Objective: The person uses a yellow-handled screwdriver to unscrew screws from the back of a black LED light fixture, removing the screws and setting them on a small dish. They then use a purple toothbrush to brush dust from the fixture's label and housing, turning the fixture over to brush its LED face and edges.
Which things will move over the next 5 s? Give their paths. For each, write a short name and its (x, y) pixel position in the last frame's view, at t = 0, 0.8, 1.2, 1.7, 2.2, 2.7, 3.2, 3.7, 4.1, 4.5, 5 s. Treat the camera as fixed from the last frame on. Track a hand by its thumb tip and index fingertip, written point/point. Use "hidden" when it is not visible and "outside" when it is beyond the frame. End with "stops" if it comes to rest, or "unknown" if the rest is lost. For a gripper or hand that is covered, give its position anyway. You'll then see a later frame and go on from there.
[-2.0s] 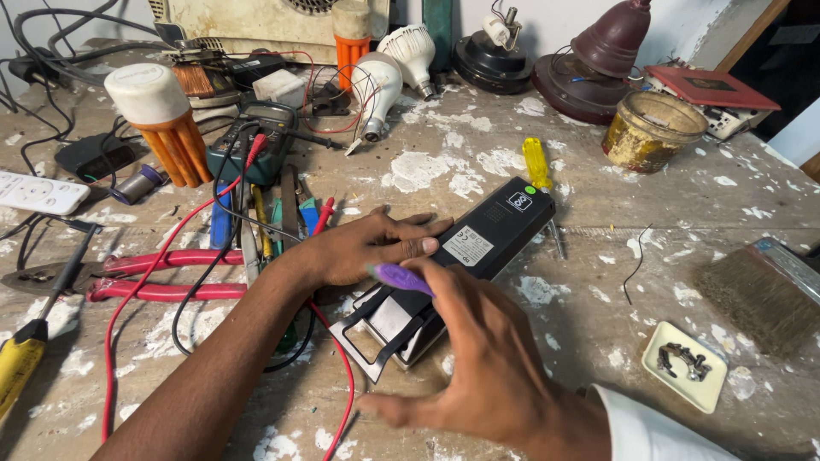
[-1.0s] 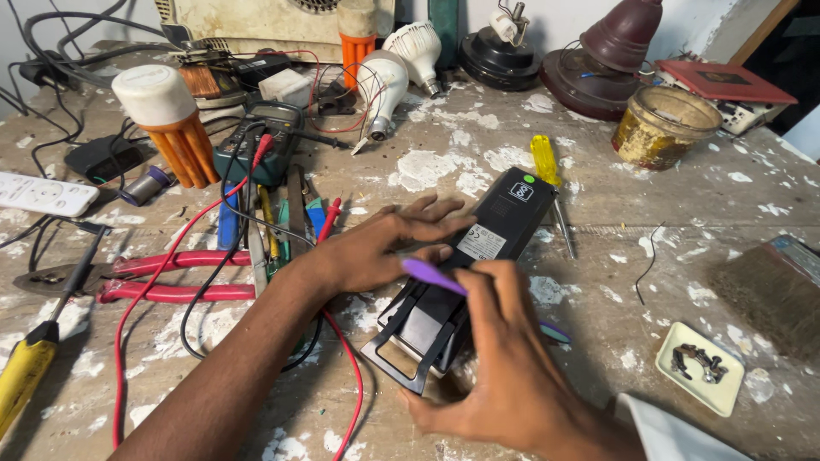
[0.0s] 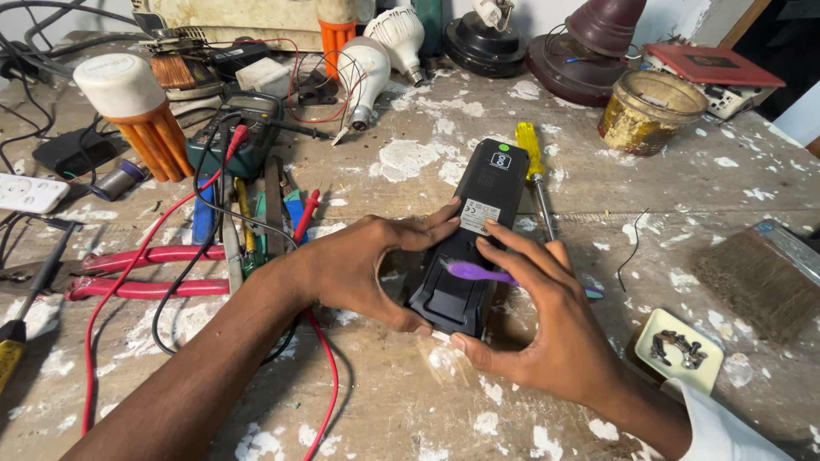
black and white LED light fixture: (470, 239) (472, 240) (473, 239) (473, 240) (472, 236) (460, 225) (471, 218) (464, 215) (469, 214) (472, 219) (459, 231)
purple toothbrush: (505, 278) (475, 298) (502, 287) (501, 277) (545, 238) (543, 238) (507, 214) (510, 210) (498, 226) (528, 214) (521, 217)
left hand: (411, 340)/(456, 238) (407, 344)/(455, 235) (408, 343)/(450, 233) (408, 341)/(453, 237) (415, 340)/(454, 233) (437, 325)/(421, 203) (452, 302)/(448, 216) (460, 284)/(456, 215) (473, 274)/(456, 217) (475, 283)/(459, 212) (453, 287)/(424, 214)
right hand: (462, 354)/(483, 248) (507, 307)/(463, 276) (511, 311)/(437, 277) (506, 301)/(435, 283) (537, 259)/(479, 229) (554, 270)/(491, 207) (543, 258)/(506, 195) (538, 250)/(515, 196) (534, 265)/(505, 210) (562, 258)/(535, 205) (574, 257)/(531, 206)

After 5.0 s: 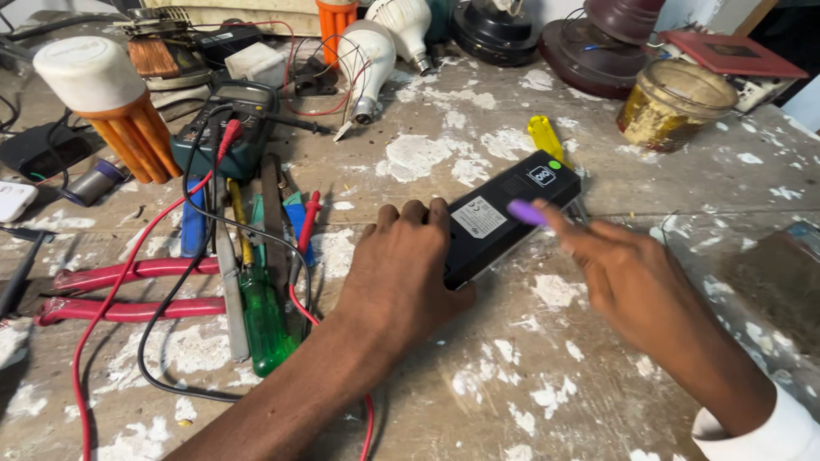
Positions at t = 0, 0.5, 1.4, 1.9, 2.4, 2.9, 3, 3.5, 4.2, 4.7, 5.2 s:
black and white LED light fixture: (470, 233) (467, 229) (458, 226) (446, 215) (470, 229) (500, 231) (504, 232) (505, 246) (501, 223) (490, 205) (492, 199)
purple toothbrush: (534, 216) (541, 189) (496, 219) (481, 224) (485, 223) (496, 218) (517, 201) (525, 200) (513, 218) (526, 180) (465, 281)
left hand: (464, 293)/(432, 215) (461, 280)/(433, 236) (446, 246)/(417, 224) (414, 273)/(420, 220) (428, 289)/(442, 226) (455, 281)/(475, 219) (458, 284)/(483, 215) (455, 269)/(483, 224) (441, 251)/(469, 209) (435, 243)/(467, 200) (436, 206)/(465, 216)
right hand: (590, 259)/(545, 205) (591, 239)/(554, 180) (551, 255)/(505, 200) (535, 255)/(495, 206) (539, 252)/(501, 203) (546, 248)/(518, 202) (564, 239)/(536, 189) (570, 236)/(537, 191) (568, 247)/(534, 198) (568, 220)/(541, 174) (516, 282)/(470, 256)

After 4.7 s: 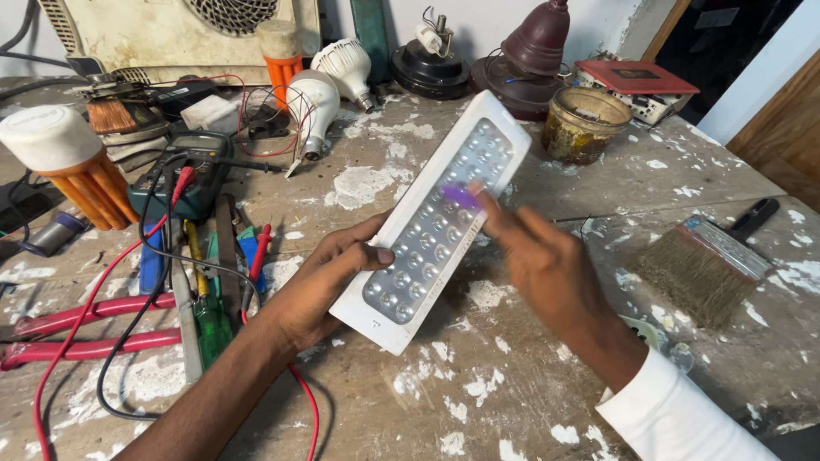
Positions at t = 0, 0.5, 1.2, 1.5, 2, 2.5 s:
black and white LED light fixture: (433, 223) (436, 218) (418, 179) (433, 205) (418, 223) (404, 226)
purple toothbrush: (466, 199) (415, 294) (422, 313) (469, 230) (445, 268) (429, 311)
left hand: (384, 261)/(416, 221) (383, 228)/(415, 236) (361, 236)/(398, 198) (364, 233)/(409, 243) (363, 238)/(413, 257) (376, 234)/(413, 237)
right hand: (509, 231)/(477, 192) (464, 291)/(415, 270) (466, 289)/(425, 279) (493, 252)/(476, 215) (479, 265)/(452, 242) (461, 302)/(425, 289)

